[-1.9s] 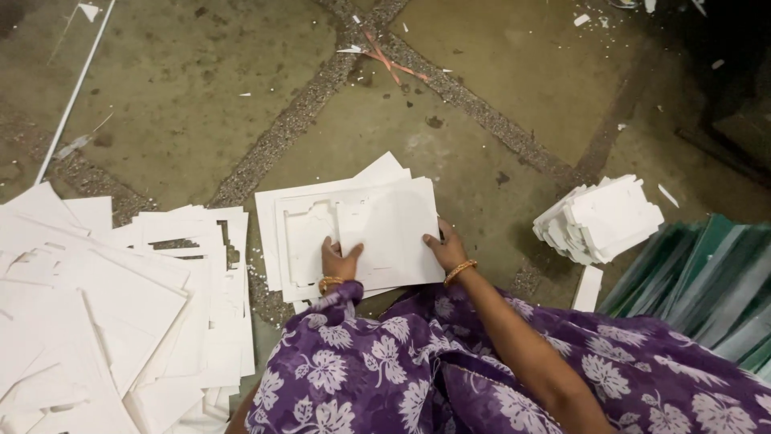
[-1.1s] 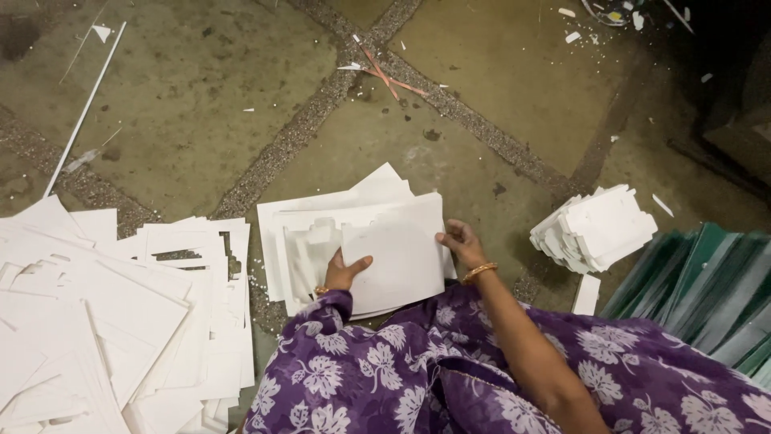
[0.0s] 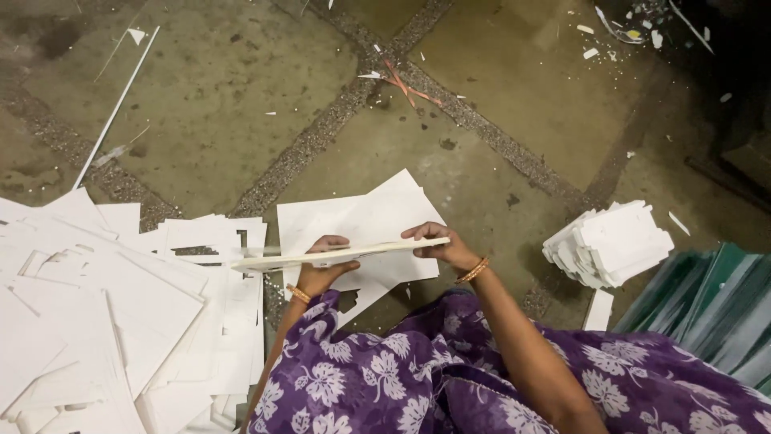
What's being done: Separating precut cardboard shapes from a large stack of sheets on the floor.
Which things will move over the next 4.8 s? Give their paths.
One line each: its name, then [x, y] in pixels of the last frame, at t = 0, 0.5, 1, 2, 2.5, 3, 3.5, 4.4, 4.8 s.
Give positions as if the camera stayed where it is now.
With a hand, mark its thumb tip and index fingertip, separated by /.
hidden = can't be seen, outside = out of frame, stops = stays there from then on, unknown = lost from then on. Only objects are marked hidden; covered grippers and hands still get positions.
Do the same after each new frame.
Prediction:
thin bunch of white die-cut cardboard sheets: [343, 252] [341, 236] [336, 241] [351, 237] [348, 232] [339, 224] [342, 222] [325, 225] [320, 226]
left hand: [357, 264]/[346, 244] [349, 252]/[329, 244] [350, 252]/[335, 257] [353, 250]/[342, 237] [355, 251]/[335, 236] [351, 247]/[336, 232] [350, 256]/[345, 244] [344, 256]/[337, 244] [347, 246]/[327, 224]
right hand: [418, 251]/[415, 237] [411, 240]/[412, 226] [415, 216]/[415, 196] [329, 219]/[347, 229] [336, 199]/[346, 214] [352, 221]/[366, 216] [385, 197]/[391, 205] [382, 201]/[387, 187] [360, 244]/[359, 240]

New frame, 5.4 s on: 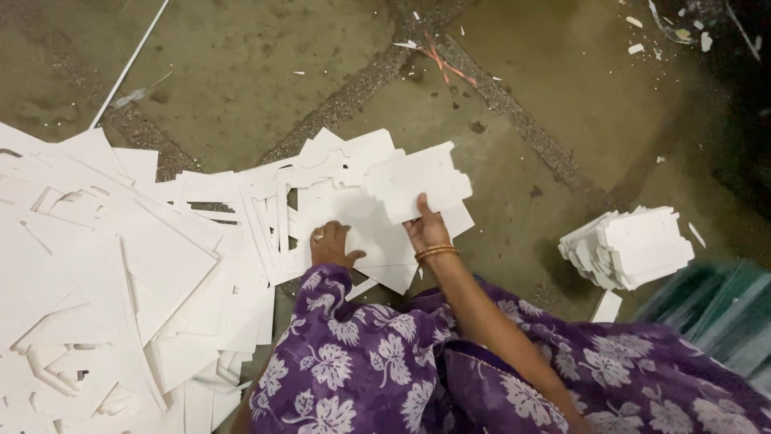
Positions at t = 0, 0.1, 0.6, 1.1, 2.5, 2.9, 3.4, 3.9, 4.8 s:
thin bunch of white die-cut cardboard sheets: [334, 215] [332, 216] [335, 223] [303, 139] [203, 241] [114, 282] stops
bunch of white cardboard cutouts: [419, 182] [437, 180] [490, 178] [549, 164] [643, 230] [630, 248] stops
white die-cut cardboard sheet: hidden hidden hidden [401, 212] [401, 212] [401, 212] [378, 213] [365, 197] [403, 187]
left hand: [364, 255]/[346, 226] [372, 266]/[347, 226] [366, 278]/[352, 224] [328, 177]/[302, 145] [193, 242]/[149, 232] [310, 236]/[300, 219] [355, 293]/[357, 261] [343, 239]/[328, 225] [351, 241]/[353, 236]
right hand: [420, 199]/[413, 199] [439, 193]/[433, 188] [495, 190]/[487, 183] [557, 183]/[548, 167] [667, 259]/[697, 279] [519, 205]/[528, 201] [446, 218]/[456, 211] [447, 217]/[435, 209] [468, 205]/[465, 197]

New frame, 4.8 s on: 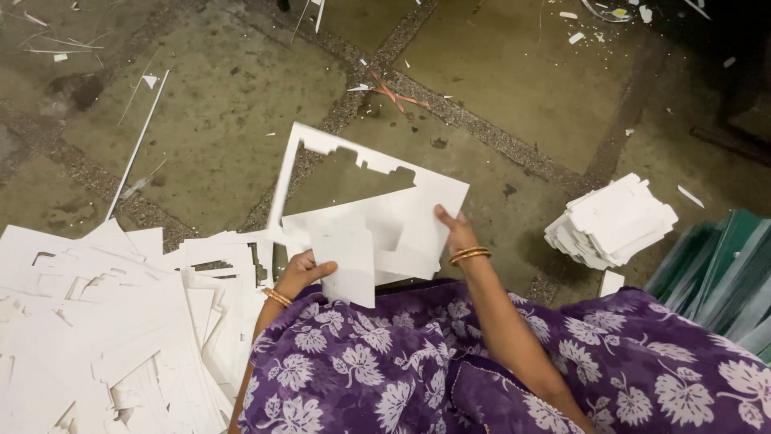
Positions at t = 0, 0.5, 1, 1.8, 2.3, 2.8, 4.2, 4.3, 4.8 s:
white die-cut cardboard sheet: [371, 205] [376, 235] [313, 250] [293, 247] [132, 284] [153, 304] hidden hidden hidden
white cardboard cutout: [335, 253] [324, 233] [333, 246] [348, 255] [490, 189] [645, 216] [594, 228] stops
thick stack of white die-cut cardboard sheets: [364, 238] [364, 238] [364, 238] [364, 238] [364, 238] [364, 238] [374, 258] [380, 259] [393, 262]
left hand: [335, 265]/[337, 261] [312, 238]/[320, 234] [340, 255]/[328, 272] [330, 266]/[329, 263] [160, 274]/[155, 268] unknown
right hand: [437, 207]/[437, 202] [427, 221]/[424, 217] [388, 233]/[380, 224] [365, 235]/[369, 229] [518, 178]/[515, 176] [671, 223]/[720, 231] [429, 240]/[440, 227] [415, 236]/[424, 221] [356, 260]/[373, 227]

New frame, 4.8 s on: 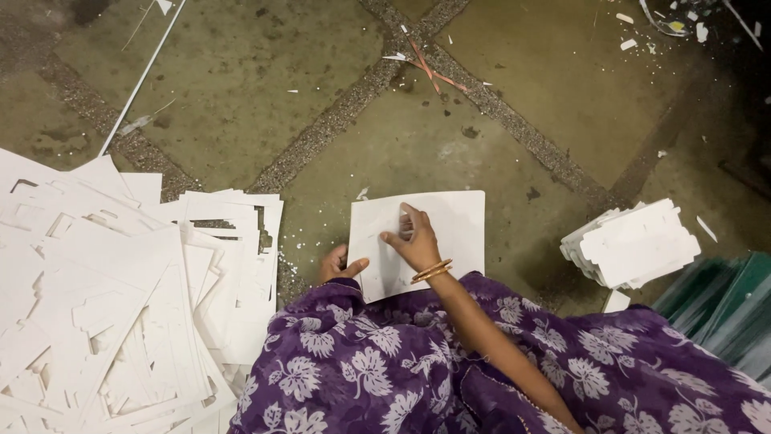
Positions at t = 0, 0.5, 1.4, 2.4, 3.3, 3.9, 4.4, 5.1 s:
thick stack of white die-cut cardboard sheets: [417, 244] [417, 244] [405, 233] [430, 238] [435, 251] [431, 239] stops
white cardboard cutout: [398, 247] [400, 247] [652, 179] [638, 249] stops
left hand: [366, 262]/[363, 249] [367, 262]/[364, 251] [371, 246]/[346, 235] [368, 240]/[367, 236] [383, 222]/[388, 235] [371, 231]/[366, 230] [399, 251]/[383, 246] [390, 244]/[371, 220]
right hand: [383, 235]/[405, 204] [399, 233]/[409, 231] [701, 163]/[702, 155] [390, 216]/[401, 207] [405, 252]/[407, 251] [397, 196]/[407, 212] [394, 194]/[407, 213] [390, 204]/[395, 218]

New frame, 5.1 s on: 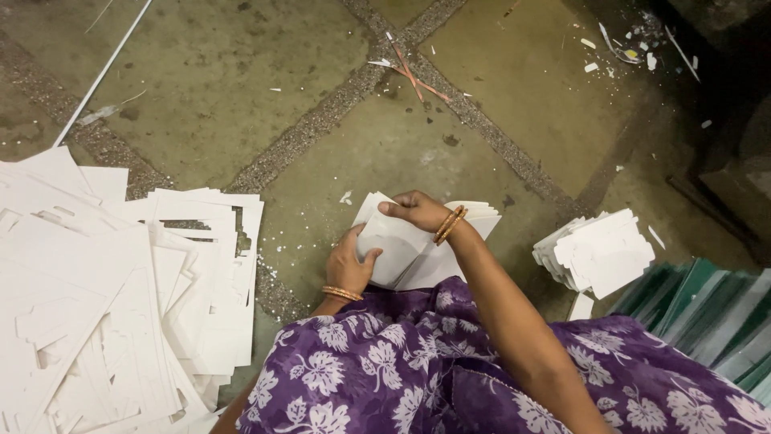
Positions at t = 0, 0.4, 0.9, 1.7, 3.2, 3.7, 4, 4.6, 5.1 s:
thick stack of white die-cut cardboard sheets: [422, 244] [423, 244] [425, 232] [408, 237] [408, 237] [408, 237] [394, 237] [379, 240] [351, 223]
bunch of white cardboard cutouts: hidden [387, 247] [409, 256] [377, 232] [664, 254] [607, 264] stops
left hand: [378, 248]/[361, 224] [394, 248]/[378, 225] [387, 267]/[398, 254] [373, 239]/[365, 228] [398, 277]/[385, 234] [401, 263]/[378, 226] [401, 263]/[375, 229] [382, 249]/[374, 243] [358, 237]/[331, 207]
right hand: [382, 209]/[385, 222] [389, 207]/[397, 205] [411, 186]/[415, 200] [395, 240]/[390, 226] [681, 268]/[676, 269] [595, 239]/[619, 230] [466, 260]/[490, 252] [453, 255]/[456, 254] [427, 229]/[438, 200]

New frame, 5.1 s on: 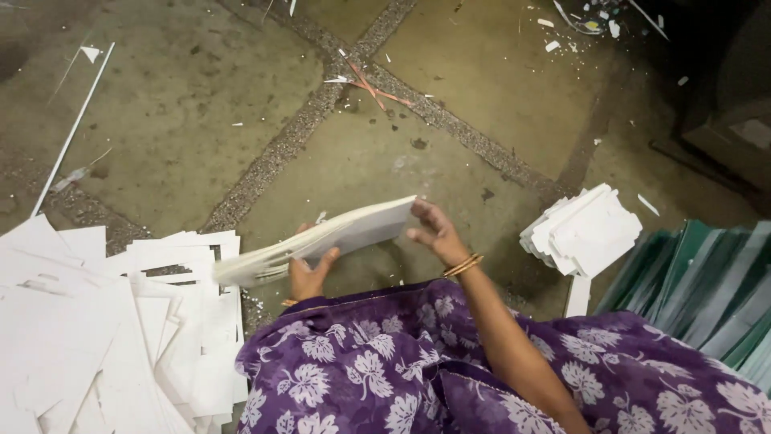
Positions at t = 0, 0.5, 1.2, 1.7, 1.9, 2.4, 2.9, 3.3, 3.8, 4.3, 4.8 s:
thick stack of white die-cut cardboard sheets: [323, 241] [326, 249] [332, 271] [330, 264] [331, 263] [329, 268] [325, 239] [297, 244] [329, 257] [324, 248] [319, 248]
bunch of white cardboard cutouts: hidden hidden hidden [366, 281] [370, 278] [367, 272] [374, 267] [333, 251] [321, 251] [275, 207] [329, 200]
left hand: [341, 250]/[310, 225] [341, 246]/[325, 240] [358, 290]/[350, 281] [364, 278]/[358, 263] [366, 280]/[361, 269] [360, 272]/[356, 259] [360, 265]/[356, 256] [320, 246]/[315, 238] [314, 252]/[318, 238] [272, 213]/[268, 193] [316, 216]/[308, 205]
right hand: [409, 232]/[416, 201] [396, 231]/[409, 212] [381, 243]/[379, 229] [364, 235]/[378, 246] [366, 229]/[378, 244] [351, 230]/[362, 240] [356, 181]/[361, 212] [355, 192]/[372, 203] [360, 176]/[379, 203] [376, 165]/[376, 177] [366, 204]/[358, 200]

